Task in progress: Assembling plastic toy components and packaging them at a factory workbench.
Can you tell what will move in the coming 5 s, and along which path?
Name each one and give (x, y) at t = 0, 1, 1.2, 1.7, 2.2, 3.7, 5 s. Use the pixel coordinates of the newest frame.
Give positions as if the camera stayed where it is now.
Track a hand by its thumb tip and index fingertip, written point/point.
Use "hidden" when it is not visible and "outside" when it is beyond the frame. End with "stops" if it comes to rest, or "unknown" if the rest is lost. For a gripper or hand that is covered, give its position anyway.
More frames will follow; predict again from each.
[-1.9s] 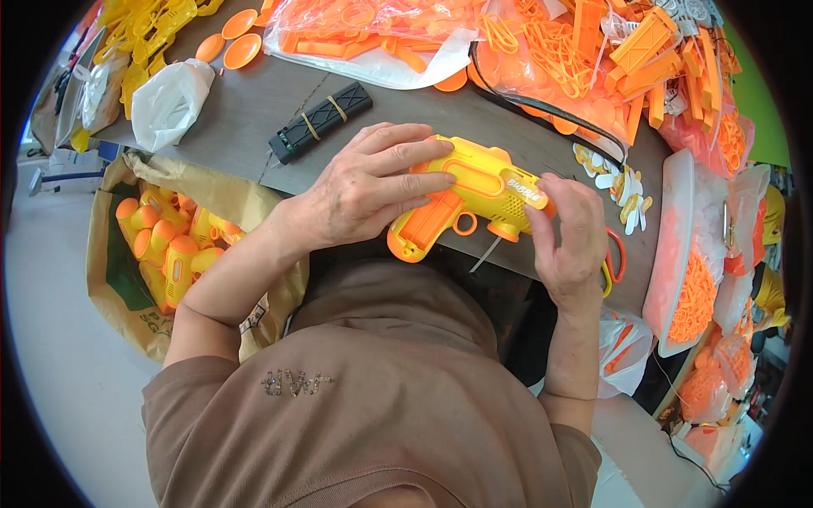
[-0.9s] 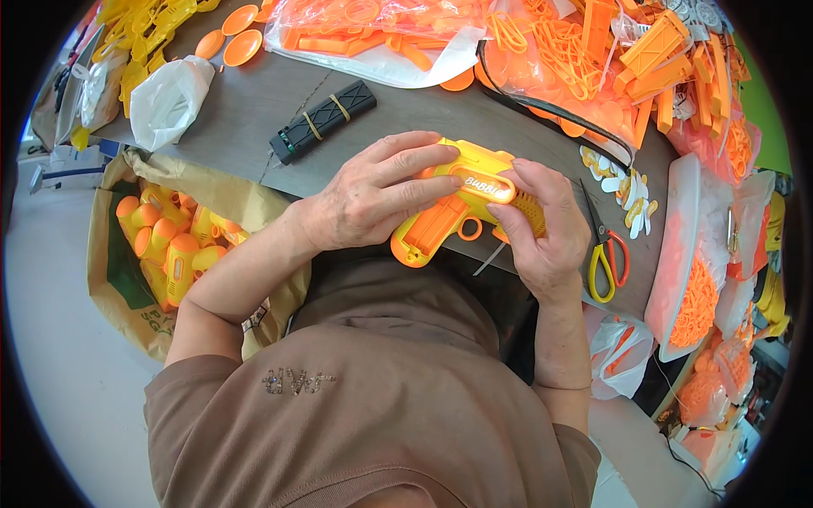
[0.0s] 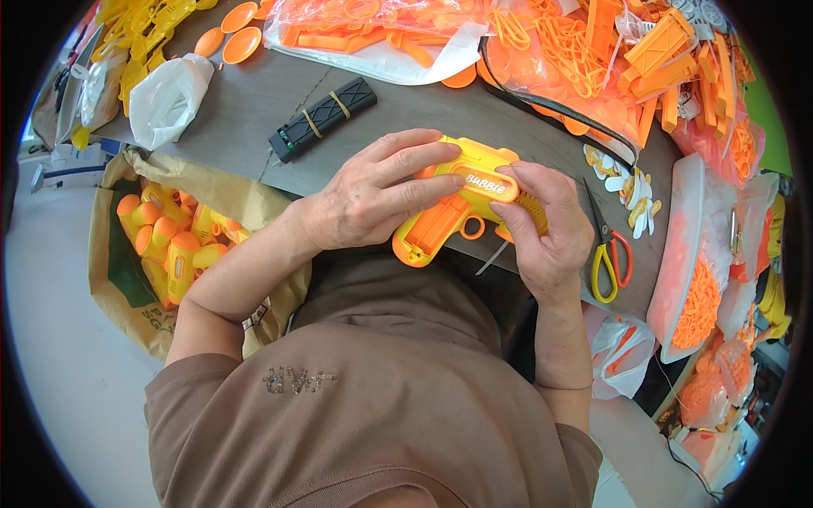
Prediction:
yellow toy bubble gun: (465, 196) (463, 197) (460, 197) (481, 200) (498, 178) (492, 181) (487, 184)
left hand: (427, 202)/(461, 181) (425, 201)/(462, 184) (424, 203)/(458, 187) (439, 196)/(449, 150) (368, 140)/(392, 95) (456, 196)/(483, 151) (453, 196)/(487, 140)
right hand: (504, 199)/(519, 166) (504, 225)/(510, 185) (499, 232)/(506, 191) (505, 238)/(551, 186) (399, 179)/(387, 129) (534, 171)/(523, 155) (629, 189)/(637, 189)

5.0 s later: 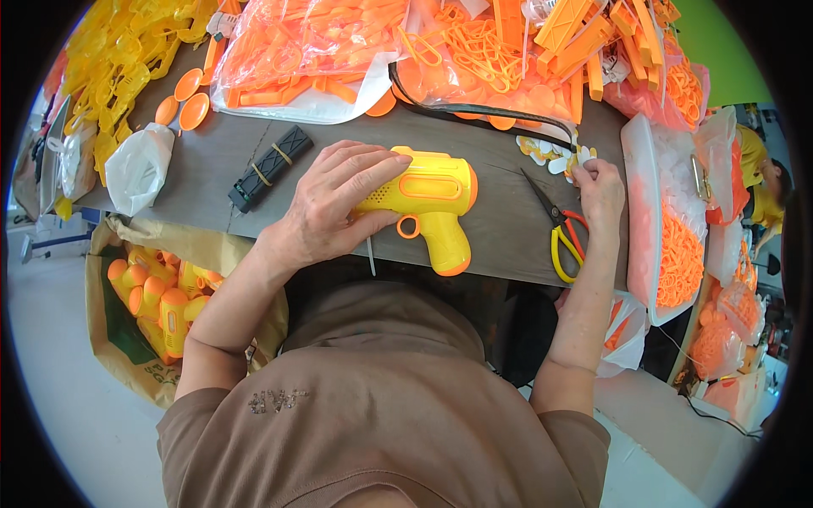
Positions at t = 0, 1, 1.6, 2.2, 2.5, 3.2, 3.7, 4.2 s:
yellow toy bubble gun: (419, 197) (424, 202) (424, 202) (419, 201) (418, 200) (420, 200) (414, 203) (412, 247)
oval Bubble sticker: (574, 168) (490, 199) (474, 181) (440, 188) (435, 188) (436, 189) (429, 191) hidden
left hand: (393, 215)/(407, 158) (452, 185)/(457, 137) (444, 172)/(448, 133) (387, 222)/(413, 187) (387, 222)/(415, 189) (384, 222)/(419, 191) (381, 224)/(414, 192) (394, 285)/(407, 186)
right hand: (579, 168)/(588, 166) (501, 188)/(500, 143) (481, 198)/(492, 174) (460, 198)/(459, 154) (447, 198)/(454, 153) (465, 180)/(451, 161) (451, 183)/(444, 163) (436, 273)/(456, 189)

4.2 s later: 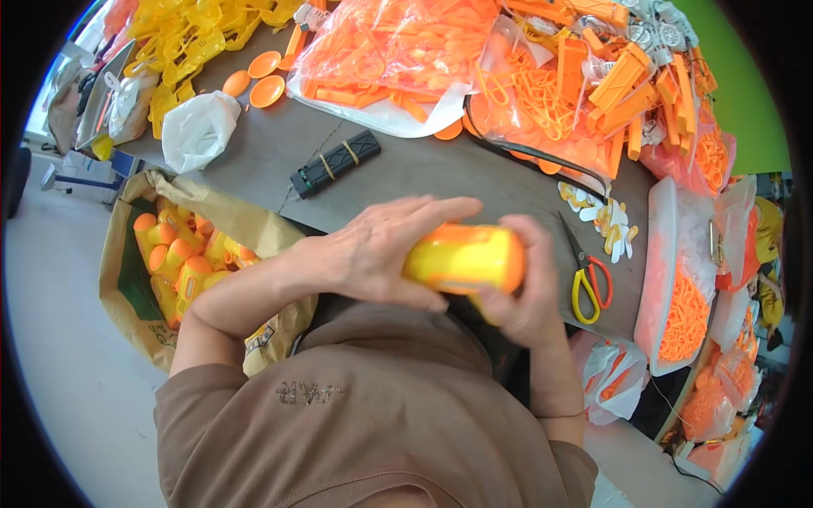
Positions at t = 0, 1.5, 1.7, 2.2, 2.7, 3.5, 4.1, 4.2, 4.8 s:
yellow toy bubble gun: (462, 259) (196, 223) (198, 219) hidden hidden hidden hidden hidden hidden
pile of yellow and white stickers: (605, 216) (605, 216) (605, 216) (587, 211) (586, 209) (562, 194) (556, 208) stops
left hand: (436, 292)/(469, 205) (201, 235)/(185, 214) (201, 234)/(185, 212) (266, 210)/(267, 191) (578, 185)/(598, 178) (609, 144)/(601, 134) (594, 171)/(595, 155) (583, 167)/(585, 153) (525, 231)/(534, 214)
right hand: (476, 287)/(508, 217) (578, 289)/(594, 271) (574, 285)/(589, 266) (602, 210)/(614, 183) (593, 208)/(608, 180) (557, 210)/(572, 165) (584, 208)/(580, 190) (590, 207)/(589, 192) (566, 199)/(565, 191)

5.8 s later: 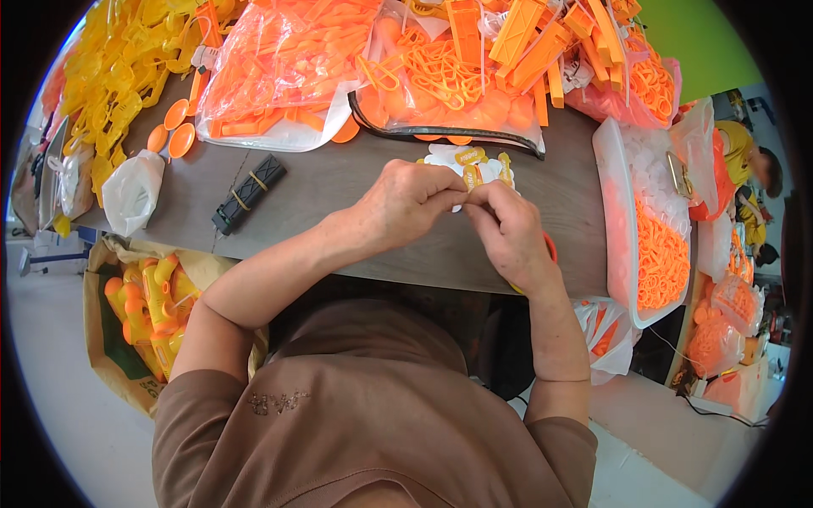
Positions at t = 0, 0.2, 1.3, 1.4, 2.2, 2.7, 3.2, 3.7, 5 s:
small white scrap of backing paper: (457, 207) (400, 195) hidden hidden hidden hidden hidden hidden hidden
left hand: (457, 202)/(458, 189) (384, 180)/(386, 181) (127, 197)/(124, 194) (124, 198)/(119, 193) (323, 241)/(333, 228) (345, 251)/(352, 239) (408, 305)/(420, 295) (515, 359)/(534, 359) (536, 378)/(560, 384)
right hand: (469, 209)/(474, 201) (497, 182)/(496, 176) (637, 242)/(637, 238) (649, 244)/(651, 241) (678, 267)/(688, 260) (613, 334)/(607, 332) (586, 339)/(603, 333) (646, 341)/(648, 341) (558, 305)/(574, 302)

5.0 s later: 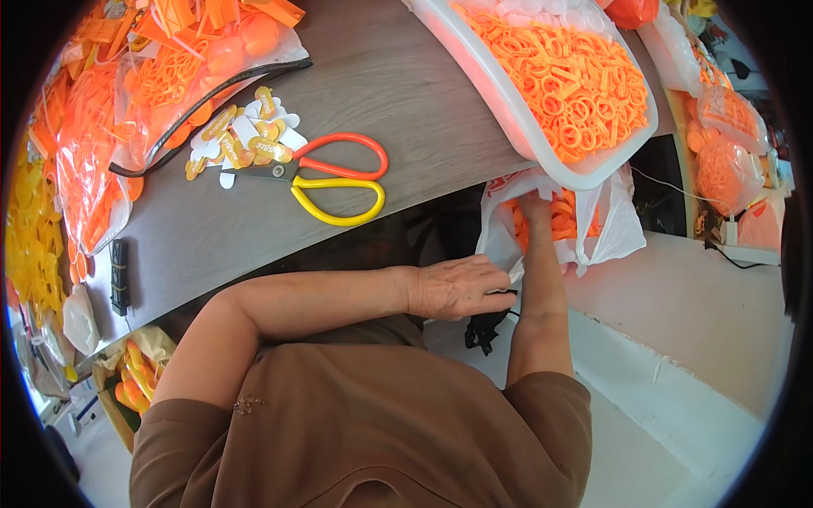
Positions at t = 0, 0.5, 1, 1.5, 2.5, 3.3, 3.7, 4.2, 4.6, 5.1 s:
white plastic bag of orange rings: (561, 218) (552, 222) (555, 230) (541, 235) (520, 235) (537, 227) stops
bunch of orange plastic rings: hidden hidden hidden hidden hidden (547, 235) (529, 303) (341, 19) (339, 21) (308, 13)
left hand: (477, 302)/(511, 299) (477, 305)/(496, 298) (492, 295)/(500, 289) (544, 212)/(547, 204) (504, 216)/(515, 195) (541, 242)/(559, 201) (518, 309)/(545, 254) (302, 40)/outside (290, 33)/outside (301, 21)/outside
right hand: (510, 188)/(531, 176) (514, 199)/(524, 185) (515, 198)/(531, 186) (514, 242)/(537, 225) (512, 242)/(516, 236) (574, 242)/(577, 229) (523, 309)/(574, 293) (347, 28)/outside (368, 38)/outside (329, 28)/outside

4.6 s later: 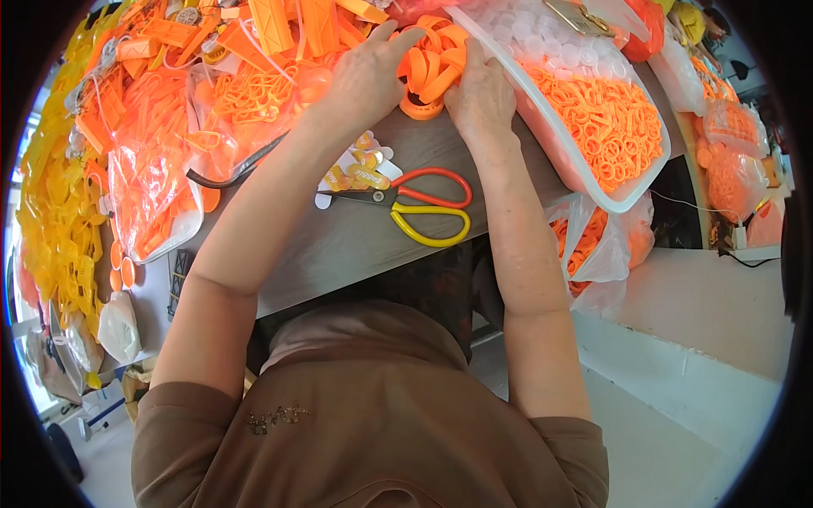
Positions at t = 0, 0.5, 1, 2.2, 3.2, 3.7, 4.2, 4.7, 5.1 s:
white plastic bag of orange rings: (592, 248) (592, 248) (576, 259) (563, 258) (595, 239) stops
bunch of orange plastic rings: (432, 66) (410, 55) (444, 92) (444, 92) (444, 92) (444, 92) (444, 92) (456, 102) (441, 100)
bunch of orange plastic rings: hidden hidden hidden hidden (606, 310) (436, 12) (395, 8) (395, 6) (395, 18)
left hand: (391, 70)/(422, 27) (402, 62)/(407, 38) (537, 311)/(544, 306) unknown
right hand: (452, 84)/(470, 45) (427, 72)/(438, 40) (564, 271)/(570, 260) (545, 265)/(549, 259) (587, 324)/(613, 309) (439, 50)/(463, 9) (394, 36)/(395, 13) (407, 29)/(405, 0) (455, 18)/(458, 1)

